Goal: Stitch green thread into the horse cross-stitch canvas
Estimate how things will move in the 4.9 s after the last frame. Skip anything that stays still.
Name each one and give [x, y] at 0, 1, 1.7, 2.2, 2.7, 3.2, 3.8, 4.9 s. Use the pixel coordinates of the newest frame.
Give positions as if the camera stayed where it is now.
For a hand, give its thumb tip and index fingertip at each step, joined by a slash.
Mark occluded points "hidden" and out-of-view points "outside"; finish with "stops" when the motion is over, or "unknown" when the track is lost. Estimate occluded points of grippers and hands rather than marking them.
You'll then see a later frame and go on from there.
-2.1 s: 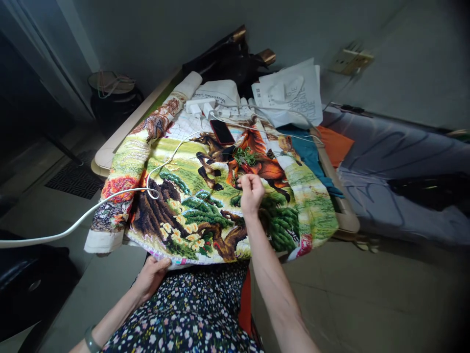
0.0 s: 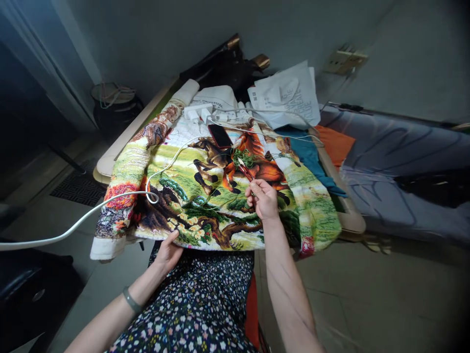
left hand: [179, 230]/[178, 223] [183, 222]/[186, 217] [183, 222]/[186, 218] [184, 223]/[186, 219] [184, 233]/[182, 228] [197, 230]/[198, 229] [190, 240]/[190, 234] [177, 265]/[179, 250]

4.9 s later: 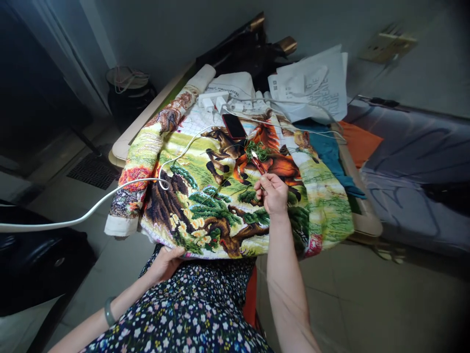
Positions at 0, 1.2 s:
left hand: [185, 248]/[187, 235] [179, 216]/[180, 208]

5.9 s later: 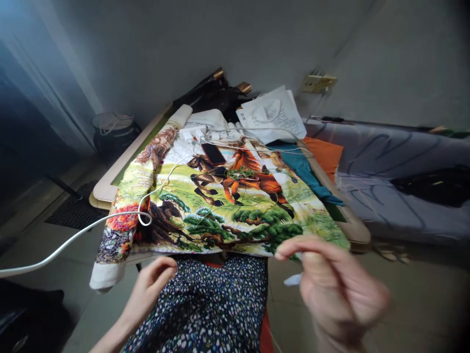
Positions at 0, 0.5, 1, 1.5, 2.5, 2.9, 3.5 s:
left hand: [172, 265]/[172, 258] [180, 253]/[175, 248] [169, 285]/[168, 286] [165, 293]/[166, 291] [166, 293]/[167, 292] [183, 282]/[182, 279] [191, 283]/[192, 276]

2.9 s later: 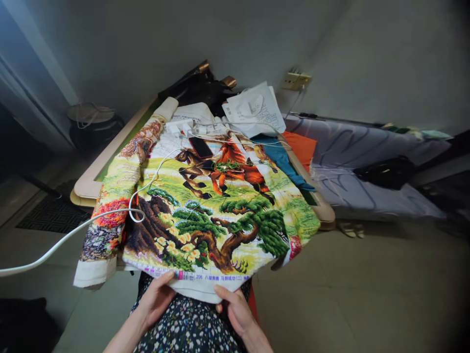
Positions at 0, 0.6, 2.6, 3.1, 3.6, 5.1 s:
needle with green thread: hidden hidden hidden hidden [214, 190] [187, 220]
left hand: [175, 271]/[174, 269] [183, 271]/[183, 265] [172, 253]/[174, 244] [183, 224]/[184, 219] [183, 225]/[186, 221] [183, 222]/[183, 224]
right hand: [214, 285]/[214, 278] [218, 267]/[221, 251] unknown

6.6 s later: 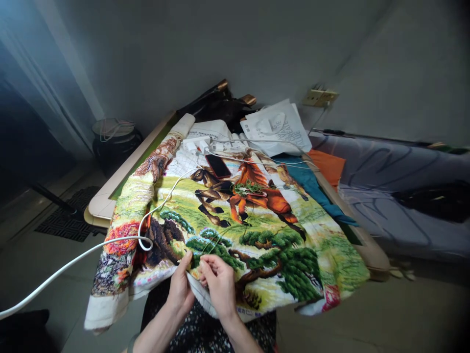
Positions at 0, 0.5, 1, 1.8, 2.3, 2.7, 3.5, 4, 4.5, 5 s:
left hand: [194, 251]/[194, 258] [181, 312]/[175, 299] [181, 315]/[178, 296] [188, 254]/[188, 249] [196, 248]/[193, 251] [196, 248]/[194, 254] [195, 248]/[191, 254] [195, 247]/[191, 254] [195, 246]/[192, 251] [195, 247]/[191, 249]
right hand: [200, 258]/[199, 261] [208, 259]/[208, 260] [208, 260]/[207, 261] [207, 261]/[205, 264] [201, 255]/[196, 256] stops

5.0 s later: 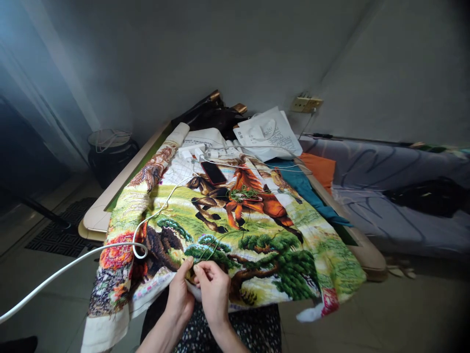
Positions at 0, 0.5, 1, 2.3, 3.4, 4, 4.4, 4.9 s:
needle with green thread: [194, 266] [225, 242] [281, 253] [198, 266] [194, 267] [205, 250] [203, 258] [199, 268]
right hand: [197, 263]/[194, 269] [239, 237]/[234, 242] [268, 236]/[271, 238] [195, 262]/[196, 272] [192, 259]/[198, 268] [210, 241]/[208, 249] unknown

